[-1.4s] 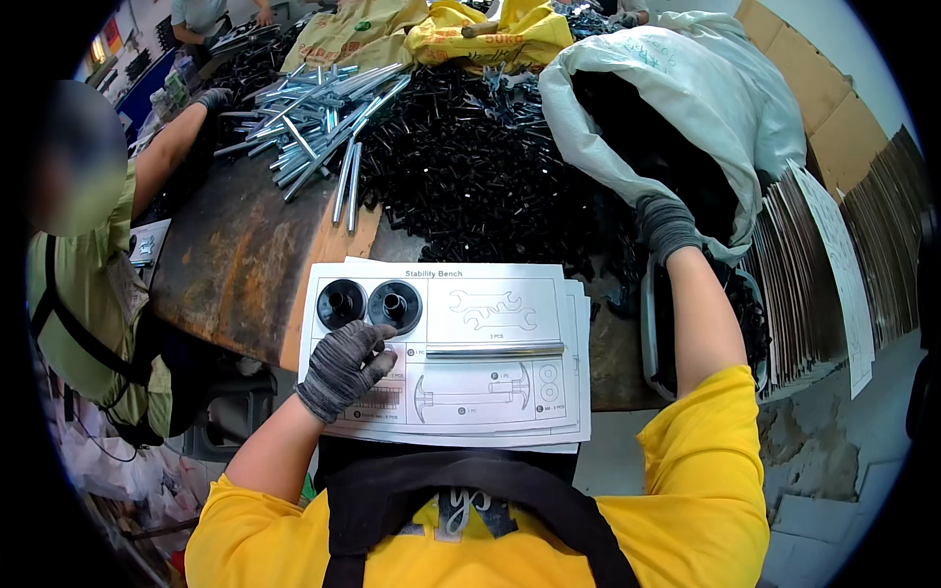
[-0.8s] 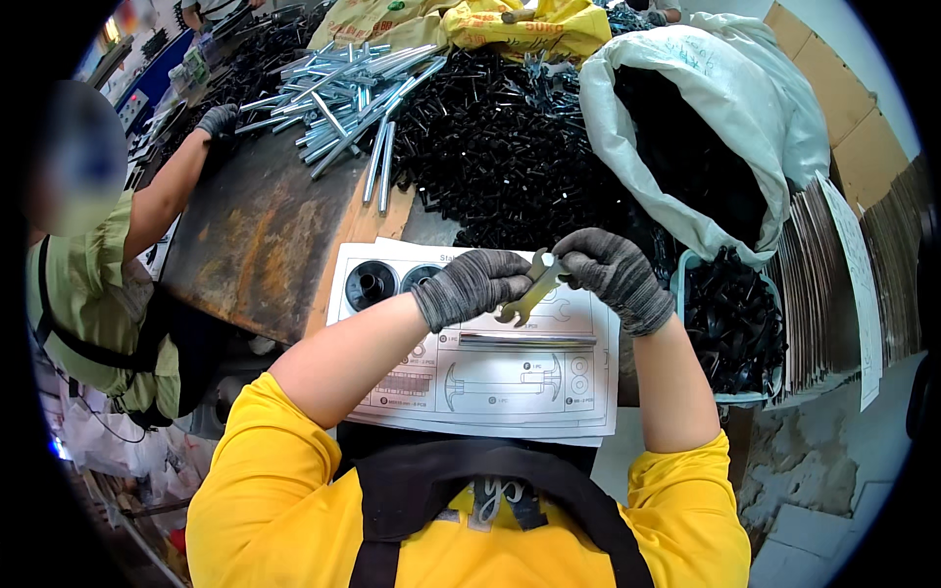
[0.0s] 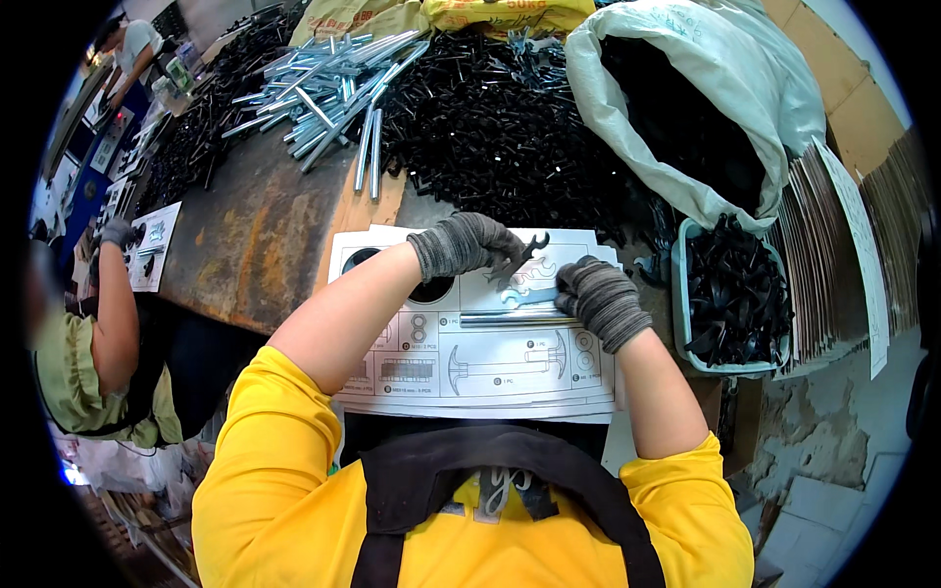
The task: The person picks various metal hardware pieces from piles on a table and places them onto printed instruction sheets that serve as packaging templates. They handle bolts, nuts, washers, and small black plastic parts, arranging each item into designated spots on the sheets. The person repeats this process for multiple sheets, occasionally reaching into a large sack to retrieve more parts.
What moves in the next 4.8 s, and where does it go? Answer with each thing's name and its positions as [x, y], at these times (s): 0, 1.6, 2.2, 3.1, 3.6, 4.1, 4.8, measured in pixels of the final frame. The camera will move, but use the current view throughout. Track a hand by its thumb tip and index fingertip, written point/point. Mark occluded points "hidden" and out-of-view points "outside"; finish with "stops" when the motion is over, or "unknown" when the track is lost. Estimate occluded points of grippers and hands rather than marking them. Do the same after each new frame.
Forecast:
black T-handle knob: hidden hidden [555, 374] [561, 355] stops
left hand: [501, 260]/[519, 255] [487, 264]/[497, 246] [344, 296]/[347, 275] [334, 313]/[331, 286] [369, 288]/[352, 237] [423, 112]/[431, 100] [389, 148]/[376, 128]
right hand: [559, 302]/[565, 279] [645, 283]/[646, 287] [579, 361]/[568, 354] [580, 321]/[583, 297] [592, 298]/[593, 285] [597, 305]/[597, 289] [463, 295]/[449, 291]

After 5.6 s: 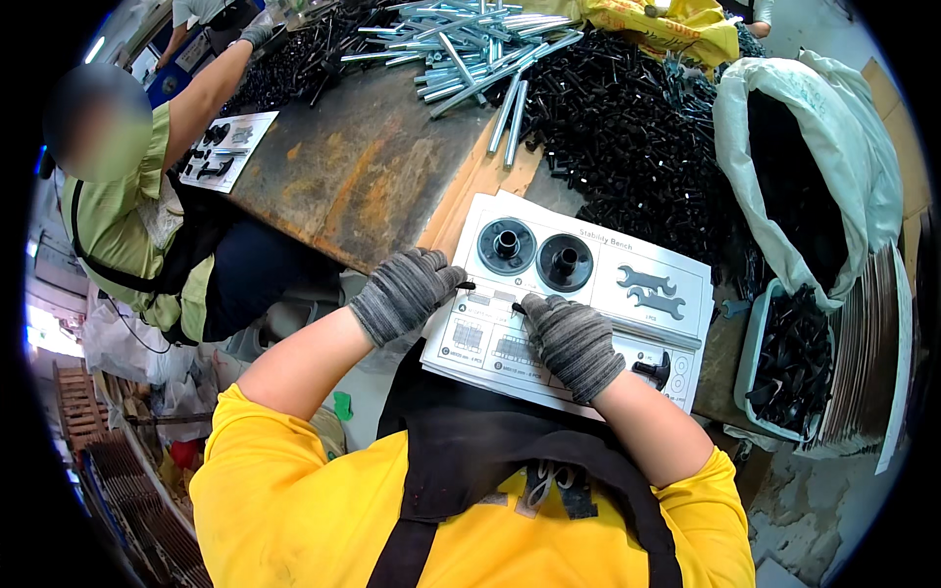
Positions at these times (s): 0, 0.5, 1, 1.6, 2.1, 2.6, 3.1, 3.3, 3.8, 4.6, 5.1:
long black bolt: [465, 285] [470, 285] [475, 285] [492, 292] stops
long black bolt: [519, 309] [516, 306] [513, 302] [495, 300] stops
bunch of short black bolts: hidden hidden hidden hidden hidden hidden hidden hidden [533, 317] [490, 332] [471, 334]
left hand: [453, 290]/[458, 278] [457, 292]/[445, 288] [461, 291]/[463, 279] [477, 310]/[481, 283] [494, 253]/[497, 222] [546, 173]/[547, 165] [528, 175]/[542, 165] [532, 194]/[540, 181] [485, 267]/[505, 262] [463, 340]/[477, 322] [466, 347]/[478, 321]
right hand: [535, 327]/[532, 310] [529, 332]/[530, 310] [525, 318]/[527, 302] [520, 307]/[524, 296] [595, 237]/[596, 220] [574, 182]/[574, 167] [587, 176]/[584, 164] [596, 184]/[595, 167] [541, 320]/[536, 300] [504, 357]/[515, 336] [490, 357]/[498, 344]

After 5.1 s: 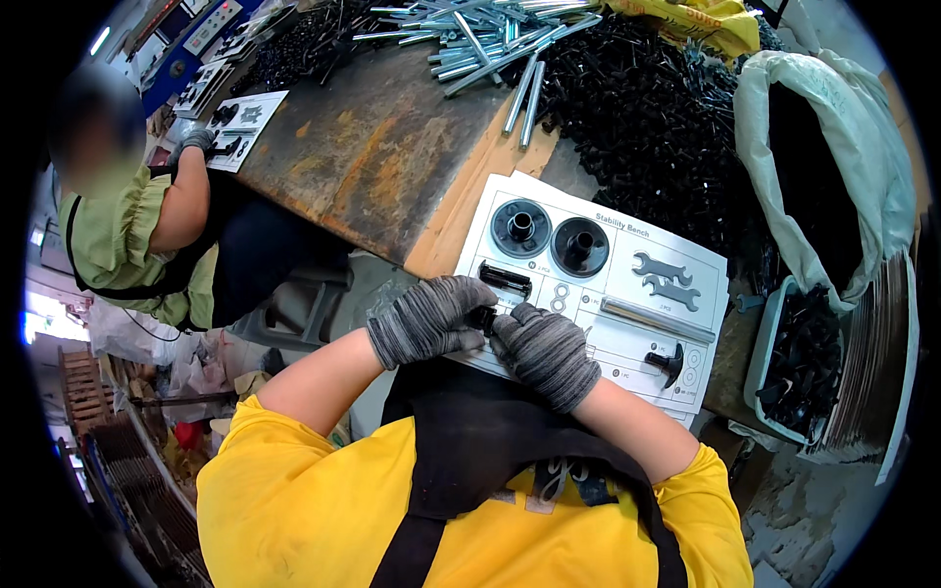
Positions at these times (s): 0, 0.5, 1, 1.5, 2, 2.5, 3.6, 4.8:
printed template sheet: [585, 297] [585, 297] [591, 302] [582, 299] [487, 256] [397, 210] [342, 181] [343, 171]
round black plastic disc: [520, 228] [520, 228] [520, 228] [515, 227] [413, 180] [336, 148] [300, 130] [302, 126]
round black plastic disc: [579, 247] [579, 247] [579, 247] [575, 245] [466, 199] [370, 157] [322, 136] [324, 132]
silver metal rod: [657, 320] [657, 320] [657, 320] [655, 322] [545, 282] [425, 218] [358, 184] [359, 178]
flat metal wrench: [662, 269] [662, 269] [662, 269] [658, 270] [557, 230] [441, 174] [373, 148] [376, 143]
flat metal wrench: [672, 291] [672, 291] [672, 291] [669, 293] [568, 254] [447, 193] [375, 162] [378, 158]
black T-handle knob: [668, 363] [668, 363] [668, 363] [662, 365] [547, 327] [420, 256] [346, 217] [346, 209]
long black bolt: [504, 273] [504, 273] [504, 273] [498, 272] [392, 220] [316, 178] [281, 155] [283, 152]
long black bolt: [503, 282] [503, 282] [503, 282] [497, 281] [391, 228] [313, 184] [279, 160] [280, 156]
bunch of short black bolts: [482, 318] [476, 321] [468, 319] [469, 315] [365, 257] [295, 207] [263, 180] [264, 175]
silver metal rod: [532, 103] [532, 103] [532, 103] [532, 103] [532, 103] [532, 103] [532, 103] [670, 334]
left hand: [477, 331]/[490, 305] [479, 338]/[490, 306] [437, 335]/[433, 293] [429, 327]/[435, 292] [327, 254]/[329, 240] [320, 254]/[341, 240] [306, 212]/[284, 204] [611, 325]/[611, 308]
right hand: [501, 342]/[509, 329] [540, 356]/[534, 328] [712, 367]/[715, 346] [717, 366]/[716, 342] [632, 360]/[624, 327] [508, 293]/[492, 256] [657, 331]/[656, 307] [789, 333]/[791, 318]

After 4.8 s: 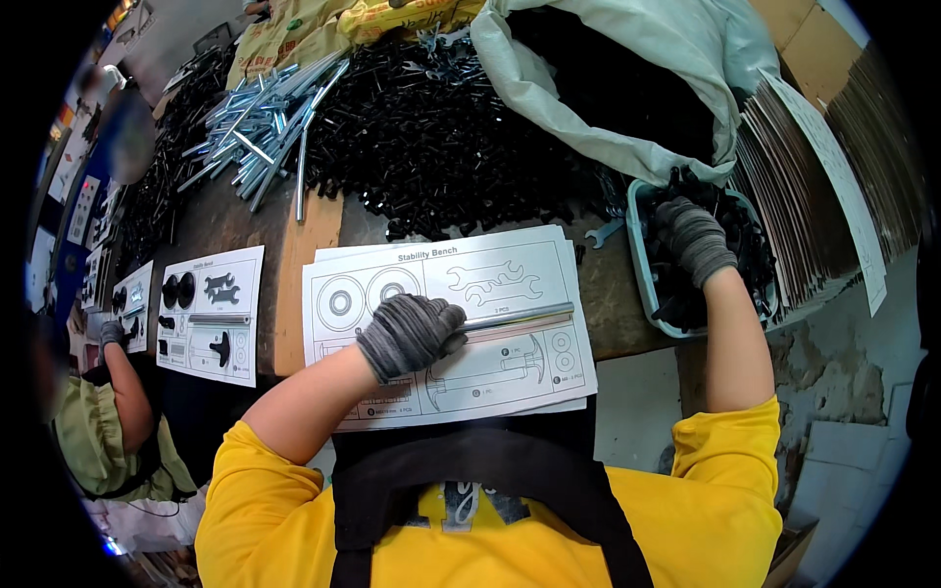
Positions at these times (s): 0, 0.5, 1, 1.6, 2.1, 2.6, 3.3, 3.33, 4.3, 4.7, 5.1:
silver metal rod: [512, 318] [500, 325] stops
black T-handle knob: hidden [527, 347] [511, 358] [522, 363] stops
flat metal wrench: hidden hidden hidden hidden hidden hidden hidden hidden hidden [521, 123] [467, 228]
flat metal wrench: hidden hidden hidden hidden hidden hidden hidden hidden hidden [536, 115] [487, 179]
left hand: [457, 337]/[451, 322] [426, 339]/[432, 320] [389, 319]/[390, 301] [391, 324]/[393, 305] [395, 321]/[394, 309] [395, 330]/[393, 313] [400, 330]/[397, 312] [400, 330]/[397, 312] [399, 325]/[398, 311] [397, 322]/[396, 310] [437, 287]/[434, 241]
right hand: [671, 233]/[666, 218] [548, 367]/[546, 348] [533, 377]/[521, 359] [538, 353]/[534, 334] [587, 149]/[590, 135] [504, 112]/[522, 91] [505, 100]/[505, 96] [501, 100]/[502, 96] [504, 92]/[514, 89] [531, 95]/[534, 85] [492, 187]/[493, 174]

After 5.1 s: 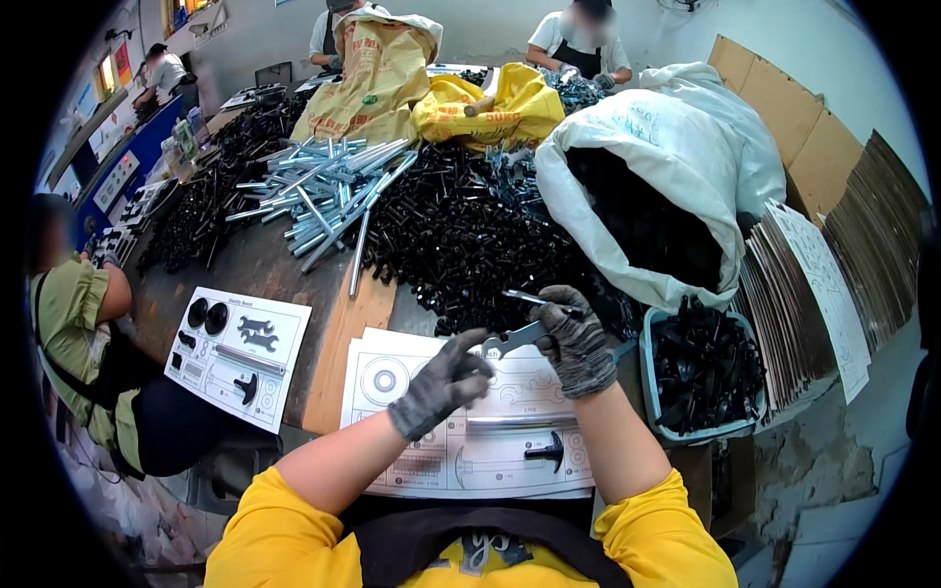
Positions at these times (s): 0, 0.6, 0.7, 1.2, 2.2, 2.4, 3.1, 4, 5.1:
flat metal wrench: [518, 338] [467, 365] [498, 363] [518, 373] stops
flat metal wrench: [538, 300] [542, 363] [521, 393] [525, 391] stops
left hand: [482, 383]/[481, 343] [486, 358]/[487, 345] [495, 358]/[498, 337] [488, 381]/[501, 366] [485, 373]/[494, 356] [489, 366]/[497, 347] [487, 362]/[495, 345] [481, 364]/[490, 346] [472, 361]/[481, 346]
right hand: [543, 307]/[543, 296] [537, 379]/[541, 369] [532, 399]/[535, 379] [547, 397]/[550, 382] [550, 382]/[550, 368] [538, 378]/[533, 367] [517, 300]/[487, 291] [594, 229]/[611, 210] [664, 343]/[671, 329]

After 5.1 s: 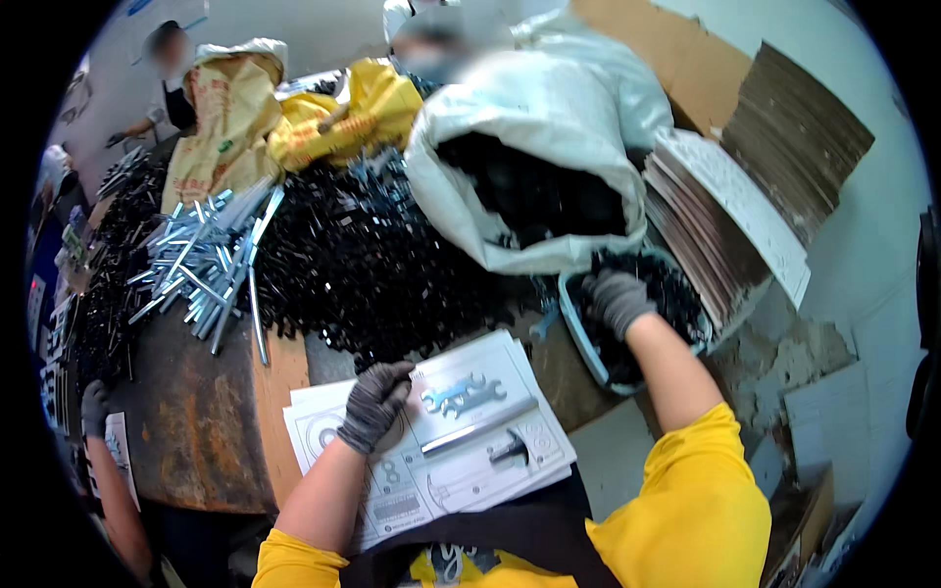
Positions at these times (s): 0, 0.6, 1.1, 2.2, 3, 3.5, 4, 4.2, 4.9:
black T-handle knob: hidden hidden outside [605, 266] hidden hidden hidden hidden hidden
round black plastic disc: hidden hidden hidden hidden hidden hidden [459, 289] [397, 366] [336, 434]
round black plastic disc: hidden hidden hidden hidden hidden hidden [477, 295] [427, 378] [382, 417]
left hand: [406, 387]/[409, 368] [418, 380]/[421, 362] [417, 380]/[421, 362] [411, 384]/[415, 366] [413, 390]/[418, 373] [412, 390]/[417, 373] [419, 388]/[394, 336] [395, 388]/[378, 347] [340, 434]/[333, 412]
right hand: [591, 300]/[593, 284] [598, 280]/[595, 258] [644, 2]/outside [602, 298]/[604, 269] [496, 220]/[494, 193] [507, 192]/[510, 181] [475, 276]/[469, 259] [418, 359]/[404, 340] [388, 422]/[381, 405]

